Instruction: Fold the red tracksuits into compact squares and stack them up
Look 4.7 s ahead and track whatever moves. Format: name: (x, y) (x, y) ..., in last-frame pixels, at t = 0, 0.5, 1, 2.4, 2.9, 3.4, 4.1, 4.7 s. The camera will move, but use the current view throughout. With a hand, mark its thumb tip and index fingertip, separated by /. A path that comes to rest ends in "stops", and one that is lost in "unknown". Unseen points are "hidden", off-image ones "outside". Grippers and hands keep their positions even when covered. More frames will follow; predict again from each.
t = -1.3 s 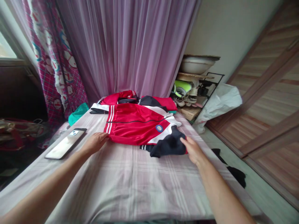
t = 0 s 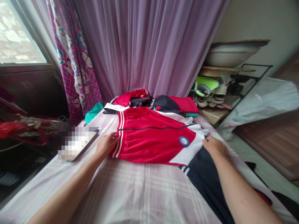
red, white and navy tracksuit jacket: (152, 136) (154, 137) (153, 138) (148, 144) (149, 142) (149, 139) (149, 134) (151, 135)
left hand: (117, 137)/(117, 133) (120, 134)/(115, 134) (118, 131)/(117, 133) (118, 116)/(117, 113) (129, 114)/(129, 116) unknown
right hand: (204, 139)/(205, 140) (198, 131)/(200, 132) (192, 125)/(196, 125) unknown

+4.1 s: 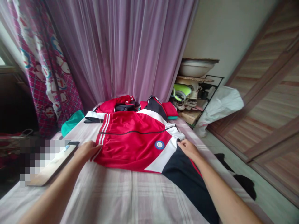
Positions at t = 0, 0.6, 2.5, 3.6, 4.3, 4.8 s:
red, white and navy tracksuit jacket: (135, 141) (137, 142) (137, 148) (139, 149) stops
left hand: (103, 144)/(97, 150) (100, 150)/(94, 154) (94, 155)/(93, 154) (128, 180)/(128, 177) (129, 162)/(130, 152) (128, 158)/(127, 149)
right hand: (178, 143)/(179, 146) (195, 170)/(195, 175) (188, 156)/(185, 149) (157, 176)/(156, 177) (158, 150)/(159, 142) (167, 171)/(166, 172)

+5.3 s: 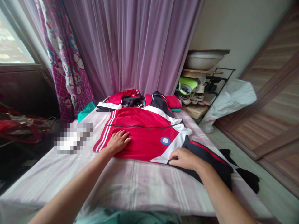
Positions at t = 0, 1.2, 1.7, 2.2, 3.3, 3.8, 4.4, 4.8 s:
left hand: (129, 138)/(129, 134) (110, 112)/(112, 112) (123, 107)/(123, 108) (109, 124)/(109, 124) (110, 126)/(109, 130) (118, 124)/(113, 130) (110, 123)/(107, 126) (110, 131)/(105, 129)
right hand: (171, 163)/(174, 167) (166, 112)/(170, 110) (167, 108)/(169, 109) (160, 131)/(160, 124) (180, 122)/(183, 124) (185, 124)/(188, 126) (183, 123)/(185, 121) (159, 156)/(155, 155)

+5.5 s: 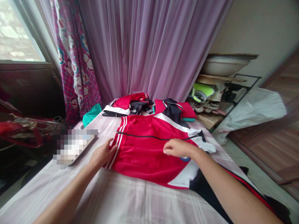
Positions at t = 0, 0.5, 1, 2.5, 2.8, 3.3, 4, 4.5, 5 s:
left hand: (115, 145)/(113, 140) (117, 146)/(115, 141) (115, 149)/(118, 146) (115, 146)/(116, 145) (117, 144)/(118, 143) (133, 149)/(133, 142) (118, 152)/(120, 146) (110, 154)/(111, 151) (109, 153)/(110, 151)
right hand: (165, 152)/(165, 156) (131, 117)/(132, 117) (131, 119)/(130, 113) (163, 142)/(162, 134) (159, 153)/(159, 142) (184, 151)/(187, 145) (187, 156)/(187, 150) (188, 158)/(187, 152) (189, 158)/(187, 152)

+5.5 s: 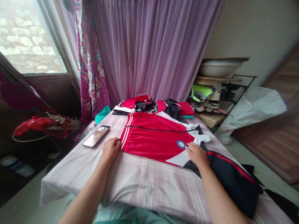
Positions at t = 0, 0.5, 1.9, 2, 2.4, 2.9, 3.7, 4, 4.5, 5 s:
left hand: (119, 141)/(120, 141) (119, 142)/(120, 141) (120, 141)/(120, 140) (120, 141)/(120, 140) (120, 141)/(120, 140) (120, 141)/(120, 140) (123, 141)/(124, 138) (133, 150)/(135, 146) (134, 153)/(134, 152) (133, 153)/(134, 155)
right hand: (187, 147)/(185, 144) (187, 147)/(186, 144) (197, 146)/(199, 144) (203, 148)/(203, 145) (211, 154)/(210, 149) (181, 146)/(185, 140) (164, 152)/(164, 143) (159, 156)/(159, 154) (162, 160)/(163, 161) (162, 163)/(165, 166)

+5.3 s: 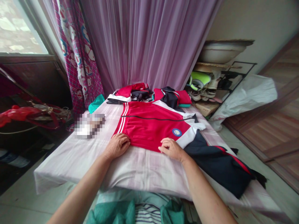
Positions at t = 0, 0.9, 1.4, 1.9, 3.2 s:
right hand: (158, 148)/(162, 153) (144, 141)/(145, 131) (145, 140)/(146, 132) (145, 140)/(146, 132) (166, 134)/(171, 129)

